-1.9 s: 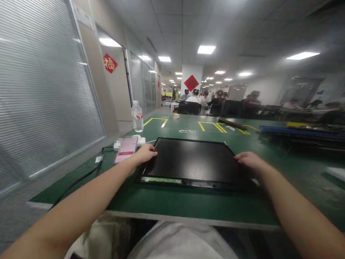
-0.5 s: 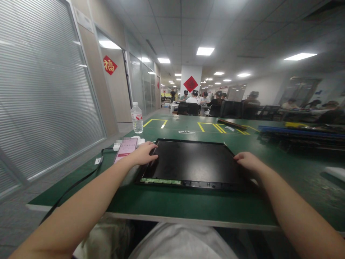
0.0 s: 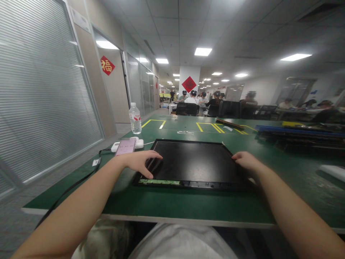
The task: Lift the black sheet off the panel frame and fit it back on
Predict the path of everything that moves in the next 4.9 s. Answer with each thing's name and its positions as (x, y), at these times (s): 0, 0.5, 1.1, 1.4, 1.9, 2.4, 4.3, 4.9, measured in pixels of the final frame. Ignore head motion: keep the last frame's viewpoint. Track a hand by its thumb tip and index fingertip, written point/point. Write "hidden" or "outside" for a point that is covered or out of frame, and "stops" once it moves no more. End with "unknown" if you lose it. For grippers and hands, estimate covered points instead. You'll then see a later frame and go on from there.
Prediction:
left hand: (151, 178)/(163, 159) (151, 179)/(167, 160) (150, 177)/(167, 161) (155, 163)/(160, 155) (148, 159)/(157, 156) (147, 159)/(157, 156) (149, 157)/(156, 150) (155, 151)/(155, 143)

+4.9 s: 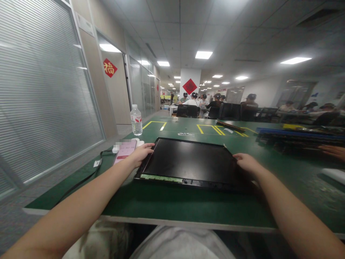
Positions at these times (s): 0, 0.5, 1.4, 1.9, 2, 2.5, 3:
black sheet: (192, 159) (192, 160) (192, 159) (192, 157) (192, 156) (192, 153) (192, 145)
left hand: (155, 153)/(156, 145) (160, 154)/(158, 147) (160, 153)/(160, 146) (158, 149)/(158, 141) (158, 149)/(158, 140) (158, 147)/(160, 136) (152, 140)/(148, 128)
right hand: (236, 164)/(231, 158) (237, 164)/(232, 158) (236, 164)/(230, 158) (235, 164)/(229, 157) (234, 164)/(229, 157) (232, 155)/(231, 155) (235, 146)/(231, 142)

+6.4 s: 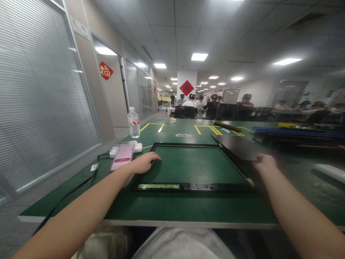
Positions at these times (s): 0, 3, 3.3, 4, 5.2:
black sheet: (240, 147) (190, 157) stops
left hand: (147, 164)/(161, 161) (159, 154)/(157, 156) (159, 153)/(157, 155) (158, 153)/(156, 154) (157, 153)/(154, 152)

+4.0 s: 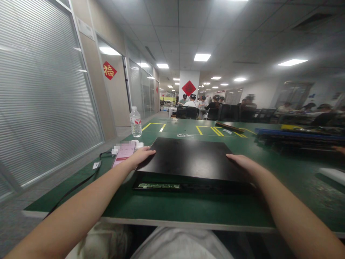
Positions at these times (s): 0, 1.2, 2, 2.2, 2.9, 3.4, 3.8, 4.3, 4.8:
right hand: (225, 156)/(224, 162) (223, 156)/(224, 164) (223, 156)/(222, 163) (223, 156)/(222, 162) (226, 157)/(222, 159) (227, 157)/(223, 159) (227, 157)/(222, 159) (228, 161)/(225, 162) (229, 163)/(223, 159)

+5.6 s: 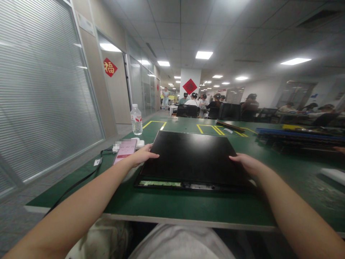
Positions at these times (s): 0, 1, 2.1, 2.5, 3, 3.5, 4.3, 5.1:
left hand: (162, 157)/(161, 149) (163, 158)/(161, 148) (162, 159)/(161, 150) (162, 160)/(163, 152) (164, 159)/(162, 148) (161, 159)/(160, 148) (161, 160)/(160, 154) (161, 160)/(155, 156)

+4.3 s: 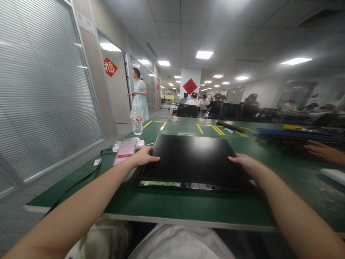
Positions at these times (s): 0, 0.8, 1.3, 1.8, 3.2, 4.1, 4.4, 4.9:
black sheet: (194, 158) (193, 160) (193, 161) (193, 159) (186, 154) (189, 157) (190, 157) (192, 159)
left hand: (161, 160)/(160, 154) (161, 160)/(156, 156) (160, 161)/(155, 156) (161, 159)/(156, 154) (152, 145)/(150, 142) (157, 149)/(154, 146) (158, 151)/(155, 147) (160, 152)/(155, 147)

